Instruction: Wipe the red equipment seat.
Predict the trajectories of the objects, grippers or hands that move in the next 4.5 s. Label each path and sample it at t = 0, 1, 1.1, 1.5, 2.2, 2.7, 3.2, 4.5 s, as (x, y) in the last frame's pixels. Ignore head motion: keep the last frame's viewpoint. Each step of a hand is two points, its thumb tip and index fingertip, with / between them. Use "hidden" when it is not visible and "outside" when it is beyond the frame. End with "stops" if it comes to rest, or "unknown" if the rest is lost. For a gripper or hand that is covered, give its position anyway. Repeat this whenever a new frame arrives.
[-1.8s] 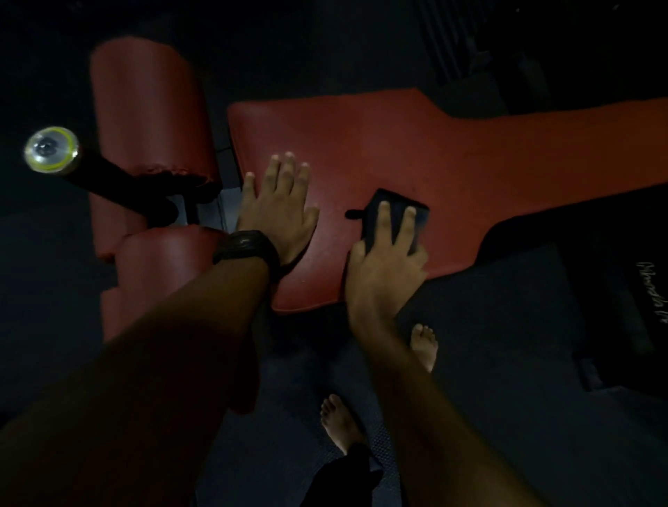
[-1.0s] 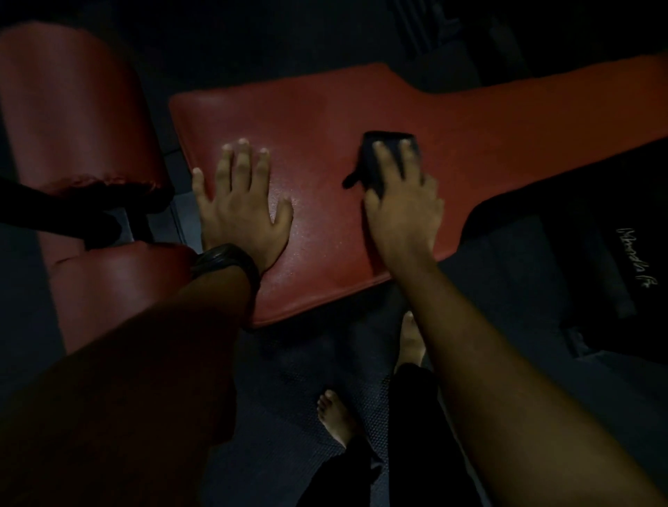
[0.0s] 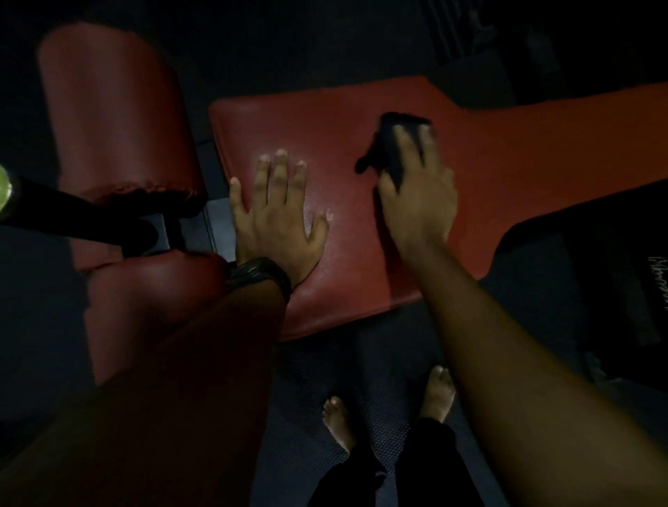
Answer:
dark folded cleaning cloth: (402, 144) (372, 101) (378, 126) (374, 86) (363, 126) (396, 114) (435, 80) (396, 130)
right hand: (384, 174)/(400, 125) (360, 134)/(369, 82) (354, 158)/(368, 109) (360, 114)/(369, 64) (344, 159)/(354, 109) (375, 142)/(390, 97) (420, 101)/(441, 64) (392, 165)/(393, 114)

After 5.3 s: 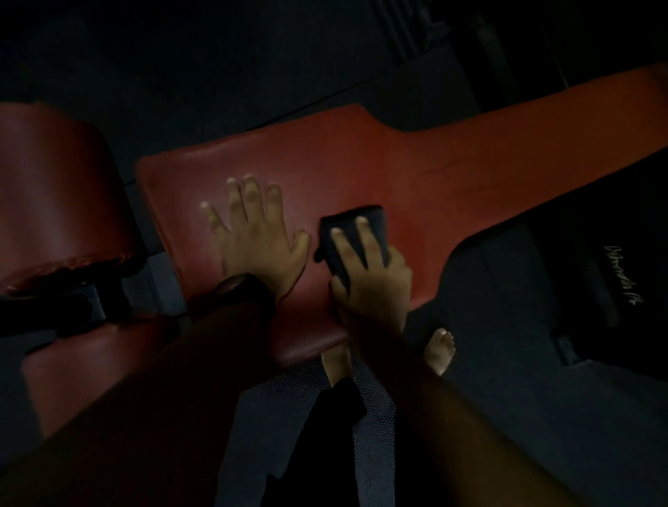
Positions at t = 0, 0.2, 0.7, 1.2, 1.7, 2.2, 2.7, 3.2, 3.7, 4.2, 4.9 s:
dark folded cleaning cloth: (353, 240) (391, 209) (395, 198) (361, 159) (352, 120) (366, 117) (380, 115) (376, 107) (419, 148) (446, 183) (453, 205)
left hand: (299, 225)/(267, 186) (316, 202)/(287, 158) (328, 192)/(294, 152) (314, 188)/(294, 151) (316, 189)/(288, 154) (321, 190)/(288, 152) (323, 191)/(289, 152) (324, 192)/(290, 154) (333, 205)/(304, 154) (357, 185)/(315, 145) (371, 182)/(340, 141)
right hand: (337, 271)/(340, 232) (381, 240)/(387, 196) (382, 227)/(385, 184) (357, 187)/(352, 144) (344, 148)/(343, 99) (356, 146)/(363, 98) (373, 138)/(377, 93) (366, 133)/(372, 87) (407, 176)/(418, 128) (425, 206)/(446, 163) (422, 224)/(445, 190)

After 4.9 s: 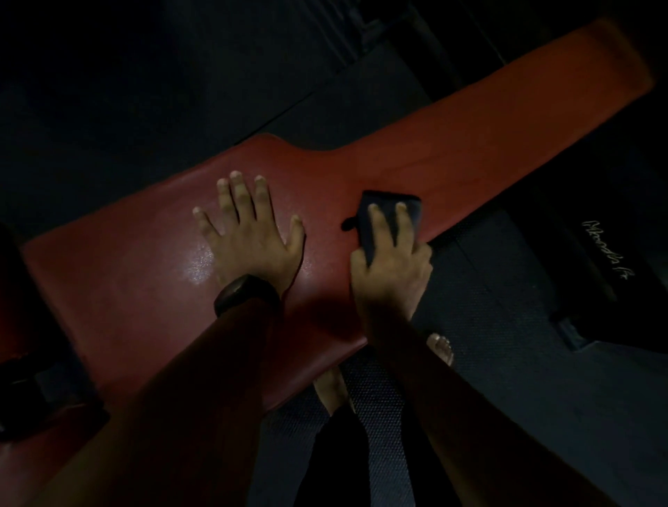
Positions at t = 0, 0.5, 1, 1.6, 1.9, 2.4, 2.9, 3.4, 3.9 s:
dark folded cleaning cloth: (388, 223) (391, 193) (369, 165) (318, 169) (417, 150) (401, 148) (423, 151) (435, 139) (433, 134)
left hand: (293, 215)/(252, 178) (293, 217)/(252, 177) (291, 217)/(251, 179) (294, 218)/(252, 183) (295, 217)/(253, 184) (300, 219)/(268, 182) (330, 211)/(295, 175) (336, 211)/(304, 173) (354, 207)/(306, 174)
right hand: (358, 249)/(376, 207) (361, 221)/(380, 178) (345, 193)/(355, 150) (312, 204)/(305, 169) (395, 176)/(412, 132) (383, 178)/(394, 132) (405, 181)/(414, 139) (414, 169)/(426, 127) (412, 166)/(425, 122)

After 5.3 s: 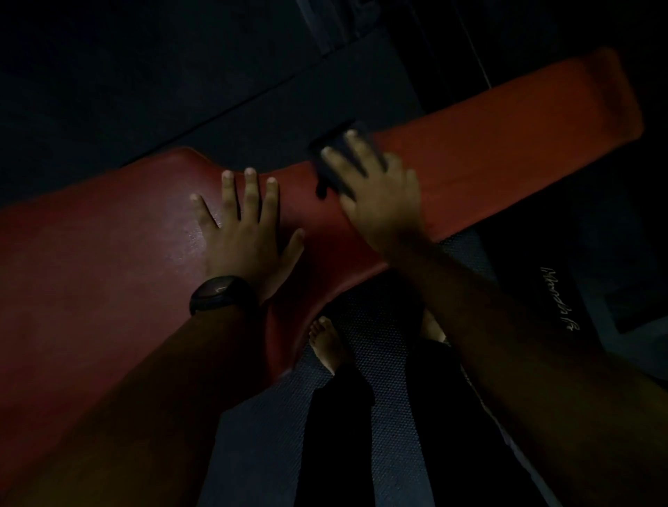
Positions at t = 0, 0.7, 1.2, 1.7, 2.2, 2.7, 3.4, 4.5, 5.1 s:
dark folded cleaning cloth: (345, 157) (425, 187) (432, 179) (423, 169) (434, 168) (434, 158) (389, 178) (405, 152) (432, 122)
left hand: (301, 228)/(267, 179) (320, 228)/(289, 176) (344, 218)/(309, 170) (344, 215)/(306, 168) (342, 215)/(306, 165) (340, 217)/(307, 168) (353, 209)/(314, 168) (388, 193)/(351, 152) (396, 191)/(360, 149)
right hand: (346, 192)/(335, 148) (392, 209)/(417, 172) (401, 202)/(424, 162) (392, 194)/(415, 151) (402, 193)/(425, 152) (402, 182)/(425, 143) (378, 216)/(370, 174) (411, 181)/(388, 149) (435, 156)/(423, 113)

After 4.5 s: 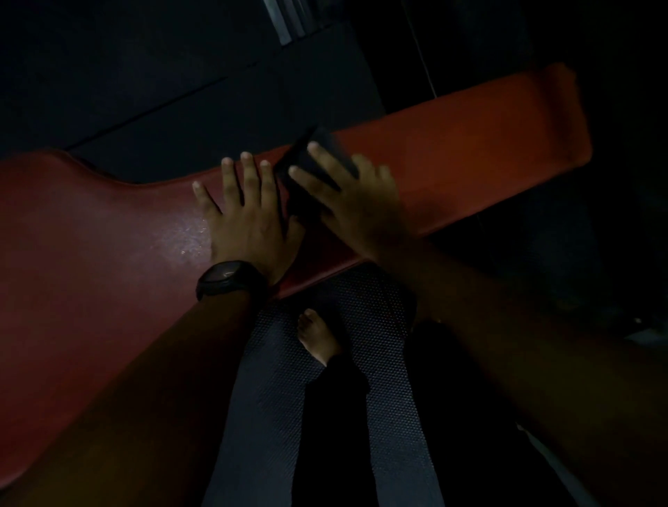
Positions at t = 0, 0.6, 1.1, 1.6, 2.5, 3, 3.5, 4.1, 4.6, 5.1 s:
dark folded cleaning cloth: (316, 167) (351, 135) (365, 128) (388, 126) (393, 137) (397, 138) (416, 129) (434, 119) (455, 98) (479, 96)
left hand: (296, 212)/(258, 163) (307, 209)/(269, 160) (323, 199)/(287, 150) (344, 196)/(311, 145) (374, 181)/(343, 134) (383, 180)/(353, 134) (389, 175)/(359, 127) (413, 179)/(382, 127) (424, 168)/(394, 117) (438, 164)/(410, 113)
right hand: (322, 199)/(298, 163) (356, 172)/(342, 124) (370, 166)/(355, 119) (387, 164)/(375, 117) (392, 170)/(380, 129) (392, 174)/(382, 130) (405, 164)/(400, 119) (429, 152)/(425, 106) (451, 127)/(448, 81) (471, 128)/(473, 82)

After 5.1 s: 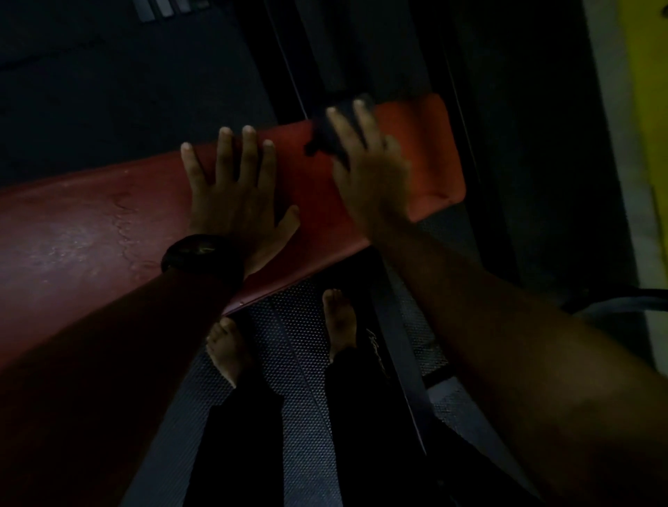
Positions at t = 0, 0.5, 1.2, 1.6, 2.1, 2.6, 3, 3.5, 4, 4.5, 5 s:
dark folded cleaning cloth: (343, 126) (357, 120) (397, 167) (426, 147) (426, 124) (433, 114) (394, 100) (422, 97) (421, 110) (446, 120) (451, 154)
left hand: (296, 205)/(261, 140) (310, 200)/(277, 133) (327, 193)/(295, 130) (337, 193)/(306, 127) (345, 186)/(316, 121) (356, 196)/(338, 129) (357, 202)/(348, 137) stops
right hand: (338, 162)/(337, 110) (345, 154)/(352, 103) (365, 193)/(390, 155) (396, 169)/(428, 136) (402, 156)/(426, 117) (411, 144)/(435, 108) (388, 131)/(389, 91) (410, 126)/(420, 86) (404, 140)/(418, 99) (427, 145)/(445, 108) (421, 170)/(452, 144)

